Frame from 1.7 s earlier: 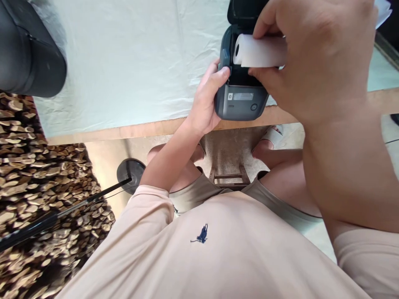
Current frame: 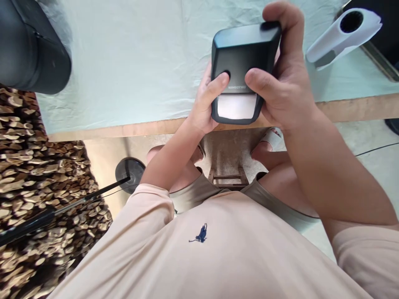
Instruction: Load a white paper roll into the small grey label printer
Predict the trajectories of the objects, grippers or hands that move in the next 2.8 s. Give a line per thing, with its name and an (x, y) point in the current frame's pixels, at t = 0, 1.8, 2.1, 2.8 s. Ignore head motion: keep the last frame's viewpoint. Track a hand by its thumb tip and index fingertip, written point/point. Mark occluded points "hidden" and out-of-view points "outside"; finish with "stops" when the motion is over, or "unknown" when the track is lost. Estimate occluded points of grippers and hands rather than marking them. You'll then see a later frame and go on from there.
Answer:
small grey label printer: (243, 71) (251, 81) (245, 71) (240, 71)
white paper roll: (237, 105) (256, 79) (317, 36) (301, 56)
left hand: (226, 75)/(238, 56) (238, 76)/(250, 58) (223, 64)/(246, 67) (220, 61)/(242, 62)

